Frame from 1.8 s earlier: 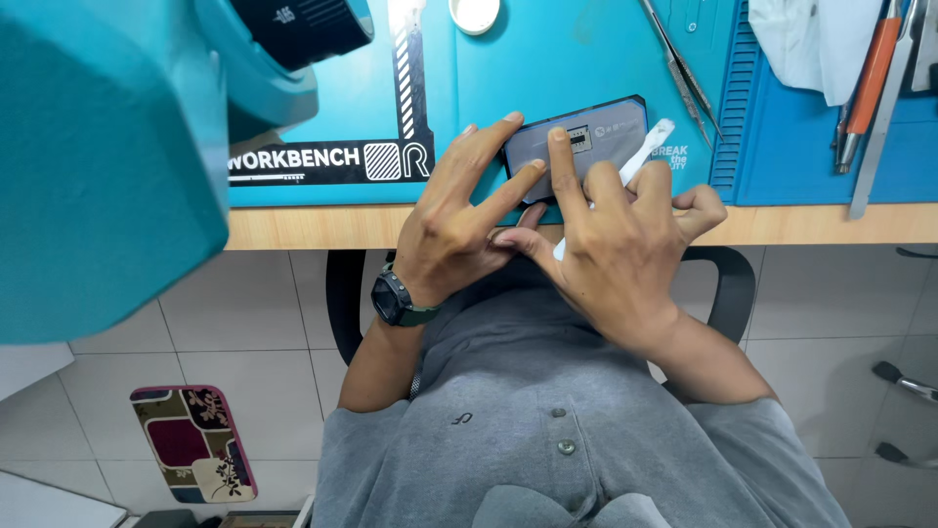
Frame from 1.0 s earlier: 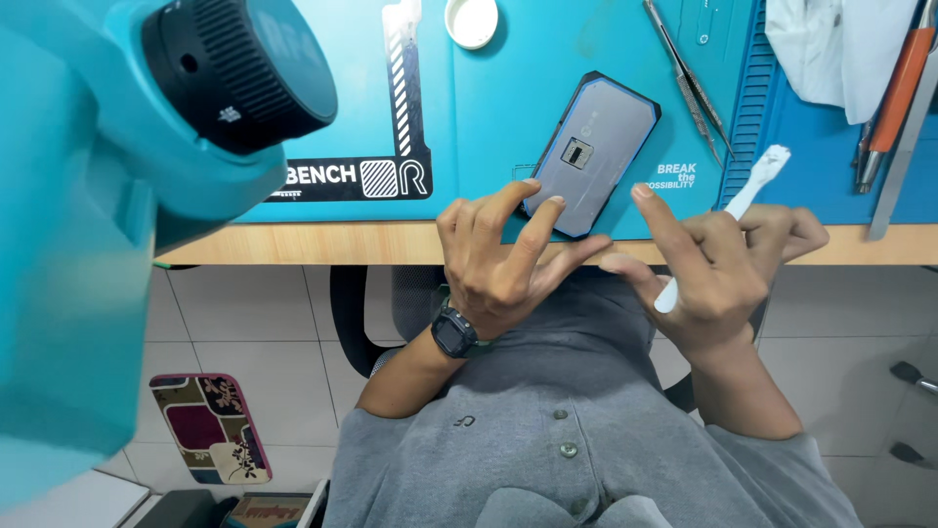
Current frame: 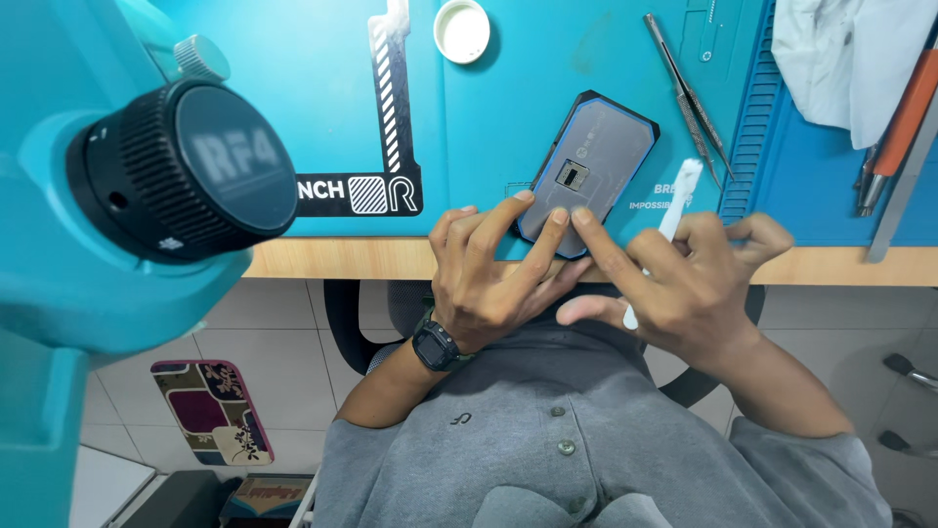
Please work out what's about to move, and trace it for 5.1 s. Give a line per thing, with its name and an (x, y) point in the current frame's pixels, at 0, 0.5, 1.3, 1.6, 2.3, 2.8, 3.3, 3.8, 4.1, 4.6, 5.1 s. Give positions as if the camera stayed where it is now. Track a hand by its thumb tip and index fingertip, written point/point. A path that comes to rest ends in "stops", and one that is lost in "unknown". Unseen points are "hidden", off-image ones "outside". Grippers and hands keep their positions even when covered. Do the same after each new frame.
white plastic spatula tool: (661, 243) (678, 226) (690, 202) (673, 228) (852, 244) (835, 277) (710, 310) (712, 319) (714, 313) (710, 311) (766, 279)
left hand: (590, 258)/(565, 229) (590, 265)/(565, 222) (606, 270)/(577, 223) (605, 260)/(576, 217) (612, 265)/(556, 218) (615, 270)/(564, 234) (612, 311)/(600, 278) (618, 342)/(626, 304) (617, 342)/(621, 304) (611, 338)/(614, 304) (597, 288)/(563, 228)
right hand: (564, 329)/(583, 222) (565, 311)/(587, 211) (571, 288)/(605, 179) (584, 324)/(586, 229) (910, 248)/(845, 235) (885, 281)/(819, 268) (713, 321)/(706, 309) (707, 328)/(705, 321) (707, 320)/(707, 314) (705, 318)/(704, 310) (770, 269)/(785, 225)

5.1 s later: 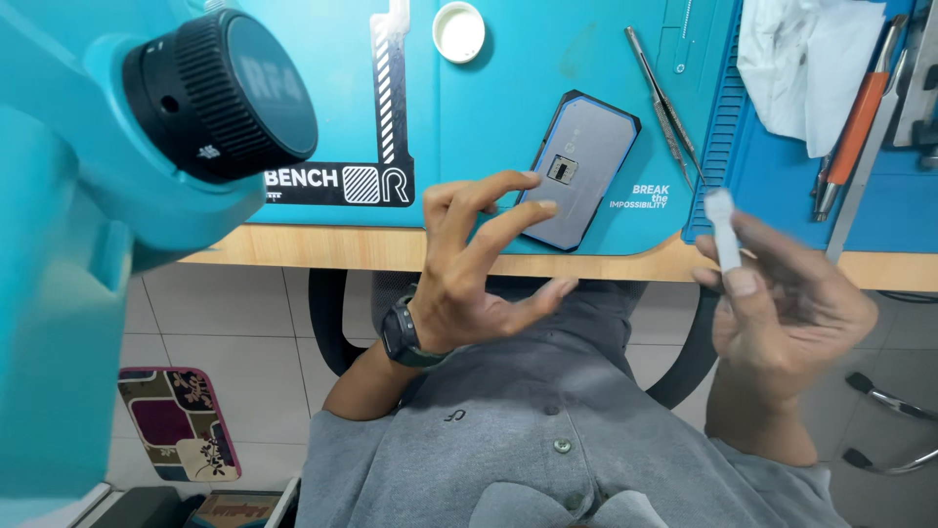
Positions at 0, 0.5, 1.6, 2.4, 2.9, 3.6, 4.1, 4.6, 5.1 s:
white plastic spatula tool: (733, 276) (663, 211) (650, 213) (667, 213) (661, 203) (661, 202) (661, 201) (660, 199) (691, 238)
left hand: (578, 277)/(548, 217) (585, 250)/(560, 214) stops
right hand: (736, 266)/(749, 226) (653, 212)/(619, 191) (660, 217)/(602, 194) (653, 202)/(607, 190) (645, 192)/(597, 182) (651, 188)/(595, 185) (638, 186)/(594, 182) (678, 195)/(600, 189) (613, 237)/(612, 190)

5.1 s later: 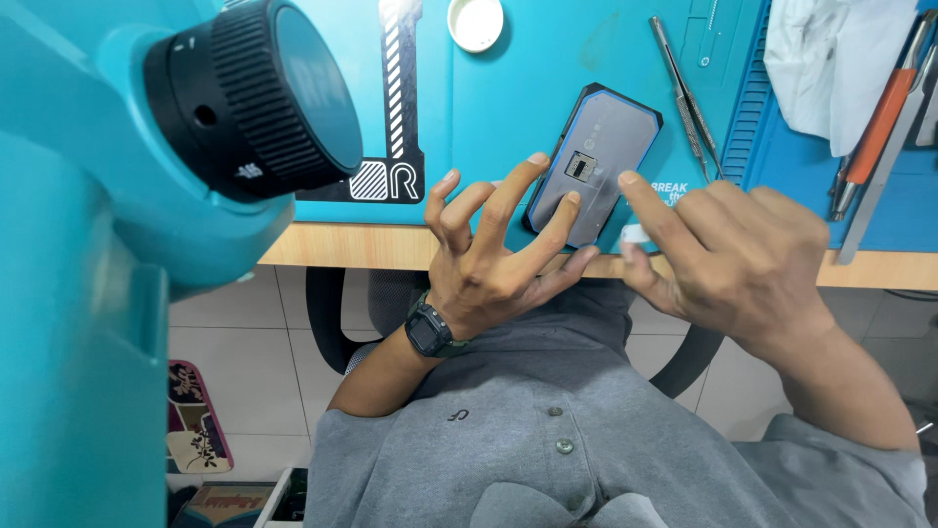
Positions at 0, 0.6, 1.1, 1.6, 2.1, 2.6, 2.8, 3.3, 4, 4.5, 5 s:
white plastic spatula tool: (711, 239) (670, 249) (676, 244) (718, 249) (677, 255) (723, 255) (682, 255) (683, 245) (714, 208) (715, 181) (748, 193)
left hand: (600, 251)/(573, 214) (565, 247)/(577, 213) (579, 254)/(577, 213) (596, 252)/(574, 219) (594, 255)/(574, 216) (608, 257)/(574, 219) (597, 256)/(574, 219) (603, 270)/(579, 210) (616, 252)/(582, 211) stops
right hand: (629, 238)/(629, 189) (537, 272)/(596, 187) (527, 292)/(609, 173) (578, 265)/(634, 194) (545, 291)/(596, 195) (615, 243)/(648, 194) (554, 270)/(606, 182) (552, 283)/(601, 172) (589, 292)/(606, 189) (608, 297)/(602, 196) (639, 297)/(614, 173)

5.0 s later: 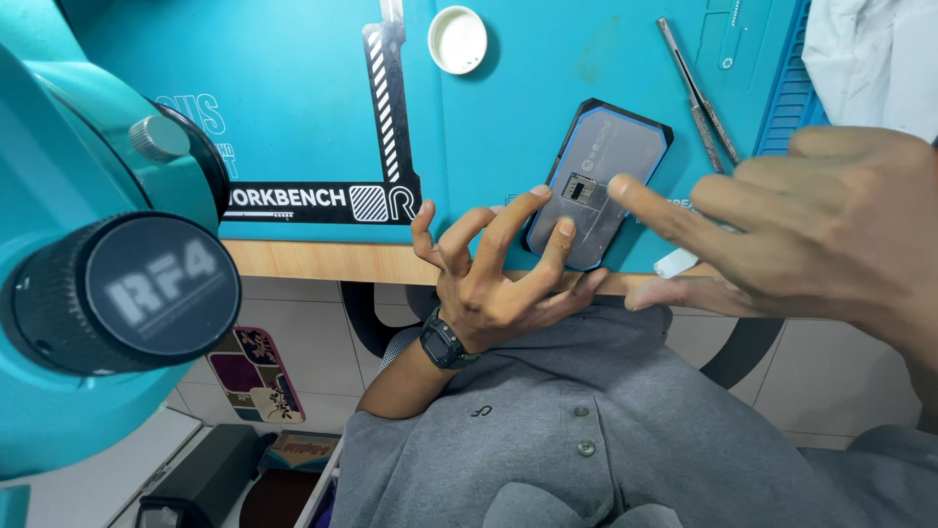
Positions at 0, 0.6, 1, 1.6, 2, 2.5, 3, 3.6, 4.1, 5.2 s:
white plastic spatula tool: (769, 217) (740, 232) (741, 199) (725, 213) (727, 240) (761, 235) (723, 224) (738, 240) (734, 251) (750, 237)
right hand: (644, 322)/(616, 192) (598, 324)/(607, 201) (621, 312)/(619, 197) (621, 342)/(593, 233) (604, 350)/(601, 214) (630, 359)/(625, 218) (593, 336)/(602, 214) (602, 344)/(608, 220) (607, 344)/(593, 227) (609, 325)/(602, 213)

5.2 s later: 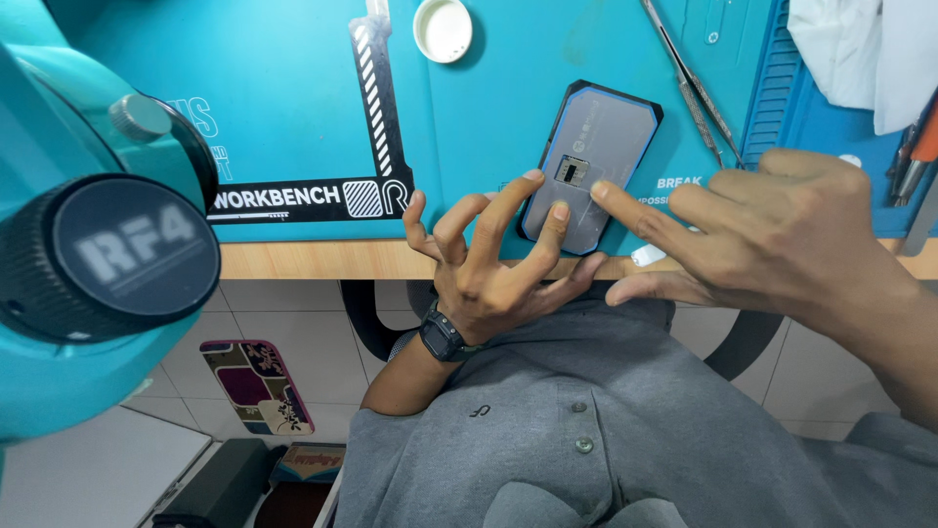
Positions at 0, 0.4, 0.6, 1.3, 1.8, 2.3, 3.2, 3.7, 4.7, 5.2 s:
white plastic spatula tool: (746, 210) (710, 251) (718, 239) (739, 212) (746, 212) (732, 224) (705, 233) (696, 224) (683, 225) (705, 239)
left hand: (610, 261)/(568, 222) (600, 261)/(567, 223) (605, 262)/(566, 223) (605, 259)/(565, 225) (607, 261)/(567, 225) (607, 260)/(565, 231) (609, 259)/(562, 237) (590, 263)/(553, 253) (589, 271)/(551, 252) (593, 263)/(555, 256)
right hand: (609, 309)/(596, 195) (597, 349)/(580, 235) (596, 343)/(594, 220) (605, 315)/(588, 201) (609, 312)/(598, 196) (606, 330)/(587, 218) (578, 347)/(578, 210) (573, 341)/(561, 204) (576, 353)/(547, 223) (603, 359)/(562, 238)

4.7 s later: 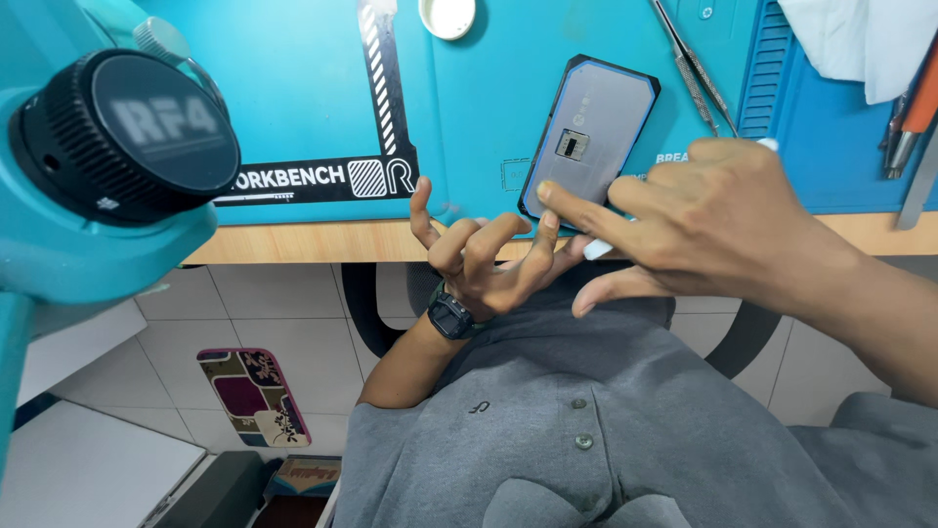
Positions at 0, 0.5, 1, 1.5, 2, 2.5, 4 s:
white plastic spatula tool: (680, 198) (702, 211) (728, 188) (684, 193) (745, 195) (739, 160) (741, 151)
left hand: (590, 245)/(553, 226) (593, 239)/(556, 230) (600, 240)/(561, 225) (555, 220)/(544, 263) (602, 232)/(549, 253) stops
right hand: (578, 329)/(548, 200) (605, 335)/(563, 214) (601, 307)/(585, 180) (570, 304)/(548, 168) (601, 299)/(606, 153) (607, 276)/(593, 153) (628, 290)/(600, 158)

